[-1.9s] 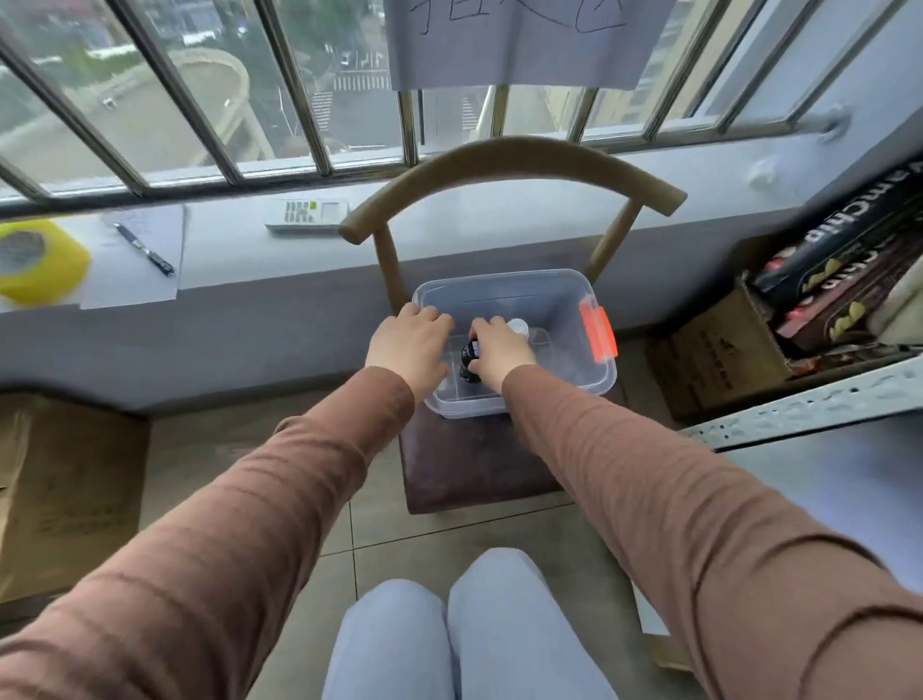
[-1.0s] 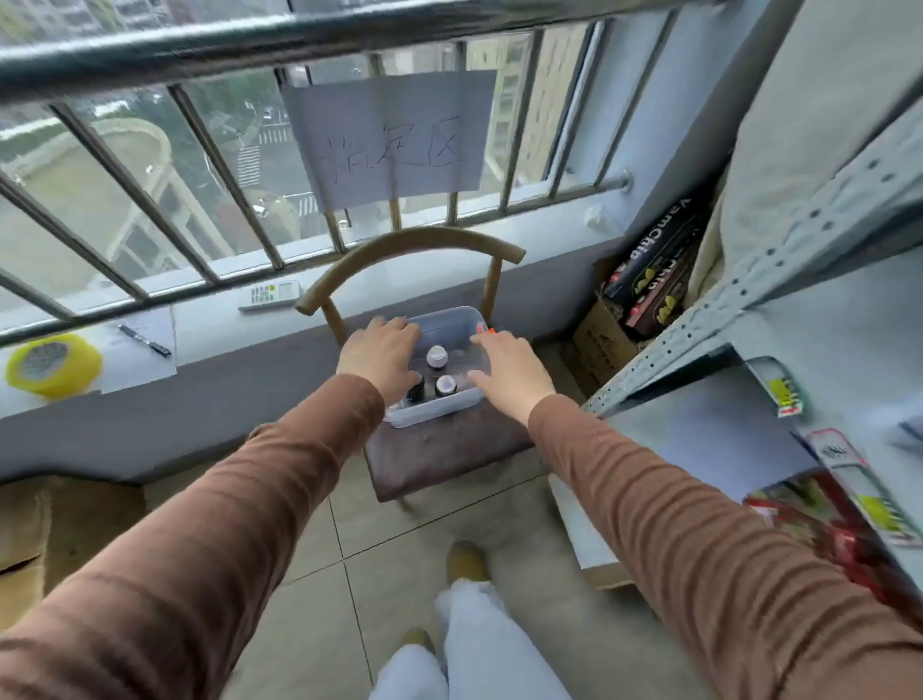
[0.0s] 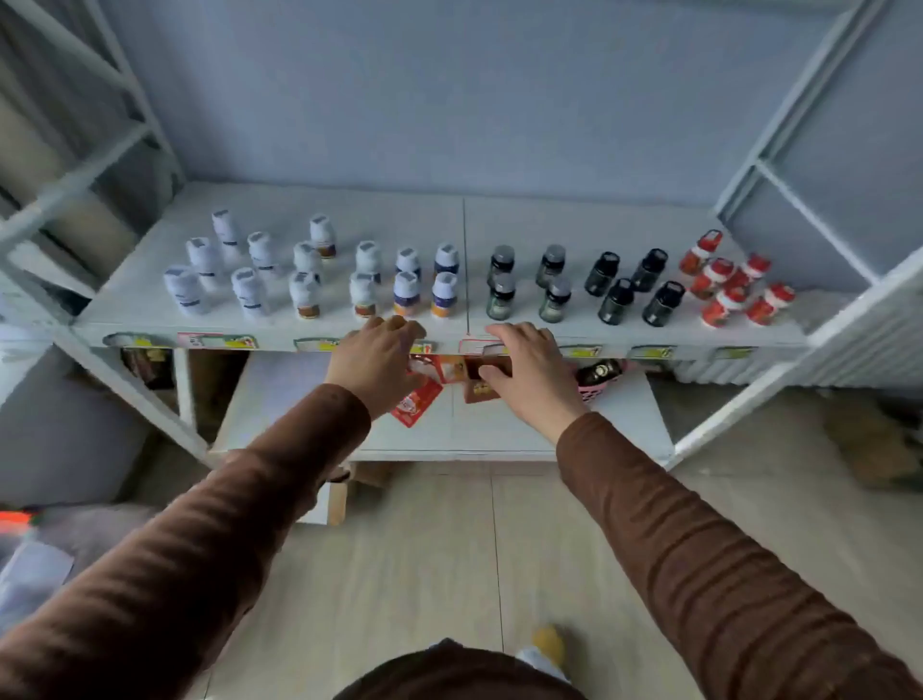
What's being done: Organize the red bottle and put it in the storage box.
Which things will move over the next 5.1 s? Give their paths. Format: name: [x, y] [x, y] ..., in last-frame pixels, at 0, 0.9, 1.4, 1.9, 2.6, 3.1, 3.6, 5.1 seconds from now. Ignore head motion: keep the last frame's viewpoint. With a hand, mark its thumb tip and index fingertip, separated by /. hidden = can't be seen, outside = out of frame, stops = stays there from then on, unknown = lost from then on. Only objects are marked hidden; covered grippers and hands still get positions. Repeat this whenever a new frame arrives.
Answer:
red bottle with white band: [724, 305] [724, 305] [729, 302] [766, 252] [763, 249] [739, 298] stops
red bottle with white band: [711, 277] [711, 277] [711, 277] [711, 277] [711, 277] [711, 277] [715, 276] [715, 241]
left hand: [426, 372]/[424, 330] [710, 300]/[705, 273] [738, 294]/[729, 267] [777, 268]/[752, 258] [775, 266]/[748, 254] [729, 316]/[709, 290] [721, 283]/[713, 258] [734, 256]/[716, 237]
right hand: [483, 364]/[492, 330] [744, 288]/[743, 266] [739, 304]/[719, 283] [780, 232]/[767, 230] [775, 225]/[748, 219] [743, 302]/[726, 281] [748, 259]/[740, 247] [743, 224]/[731, 211]

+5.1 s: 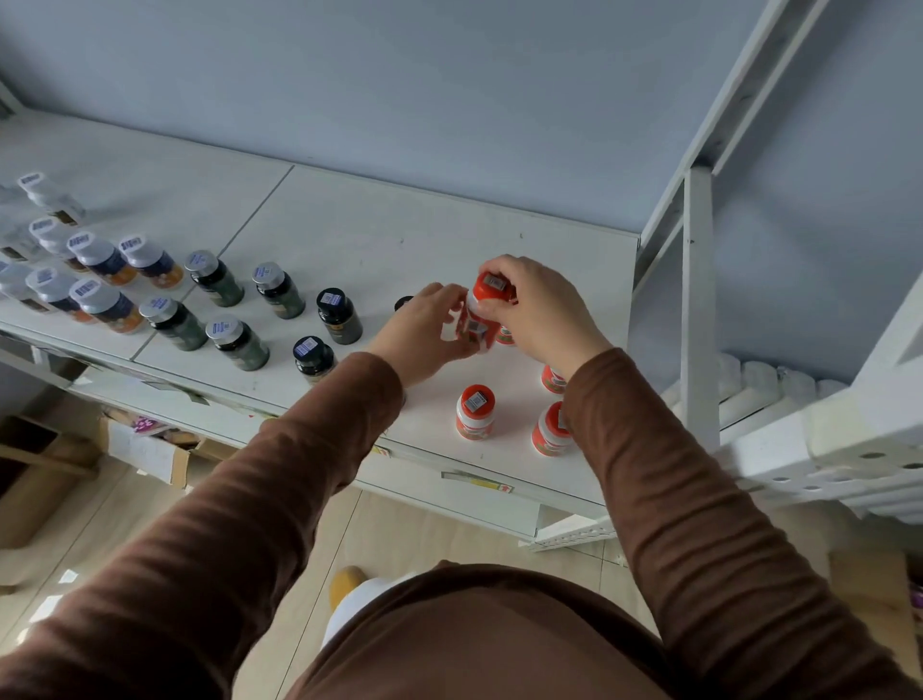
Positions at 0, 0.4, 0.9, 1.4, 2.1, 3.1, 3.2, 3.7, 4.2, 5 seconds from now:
red bottle with open flip lid: [509, 304] [509, 304] [508, 309] [506, 252] [494, 219] [124, 350] [7, 399] outside outside outside
red bottle with white band: [485, 307] [490, 358] stops
left hand: [481, 343]/[475, 303] [454, 345]/[459, 301] [469, 313]/[473, 273] [507, 282]/[494, 249] [474, 219]/[494, 233] [88, 434]/[46, 381] outside outside outside outside
right hand: [478, 297]/[485, 268] [488, 359]/[487, 322] [514, 308]/[515, 265] [503, 231]/[520, 224] [490, 174]/[504, 181] [58, 362]/[96, 322] outside outside outside outside

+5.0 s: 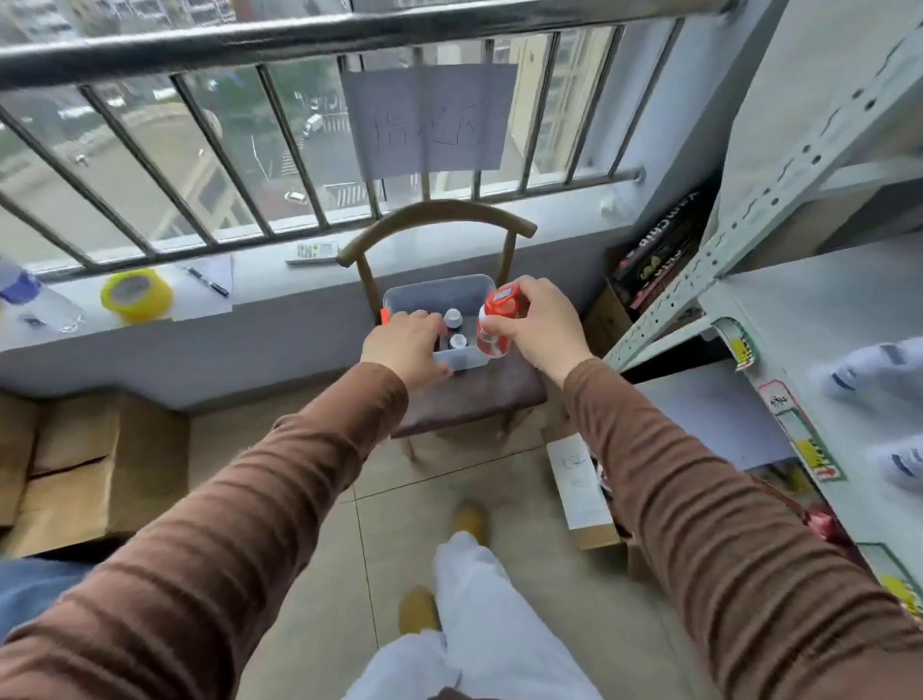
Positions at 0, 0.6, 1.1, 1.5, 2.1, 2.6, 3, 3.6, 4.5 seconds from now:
red bottle with open flip lid: [498, 320] [479, 297] [472, 330] [474, 331] hidden hidden hidden hidden hidden
left hand: [450, 362]/[440, 333] [448, 314]/[446, 300] [449, 323]/[448, 308] [450, 321]/[450, 308] [552, 293]/[555, 268] [909, 613]/outside outside unknown
right hand: [480, 320]/[502, 297] [471, 300]/[482, 280] [478, 319]/[477, 318] [480, 315]/[477, 314] [623, 312]/[636, 302] outside outside unknown

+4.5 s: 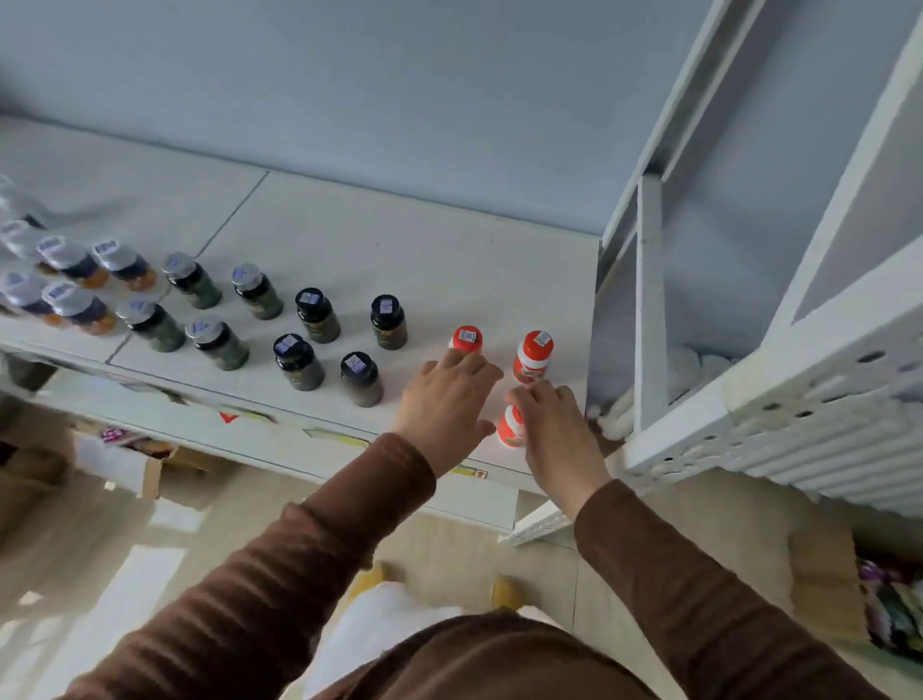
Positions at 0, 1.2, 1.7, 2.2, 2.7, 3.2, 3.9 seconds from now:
red bottle with white band: [512, 424] [503, 355] [521, 407] stops
red bottle with white band: [532, 355] [532, 355] [532, 355] [532, 355] [517, 346] [477, 271] [516, 291]
left hand: [497, 416]/[503, 363] [505, 378]/[499, 354] [473, 385]/[476, 349] [487, 369]/[489, 326] [486, 338]/[488, 296] [460, 252]/[497, 273] [526, 329]/[513, 284]
right hand: [528, 439]/[510, 393] [505, 316]/[502, 287] [538, 406]/[524, 372] [526, 381]/[530, 351] [534, 340]/[530, 313] [486, 209]/[504, 223] [507, 274]/[524, 249]

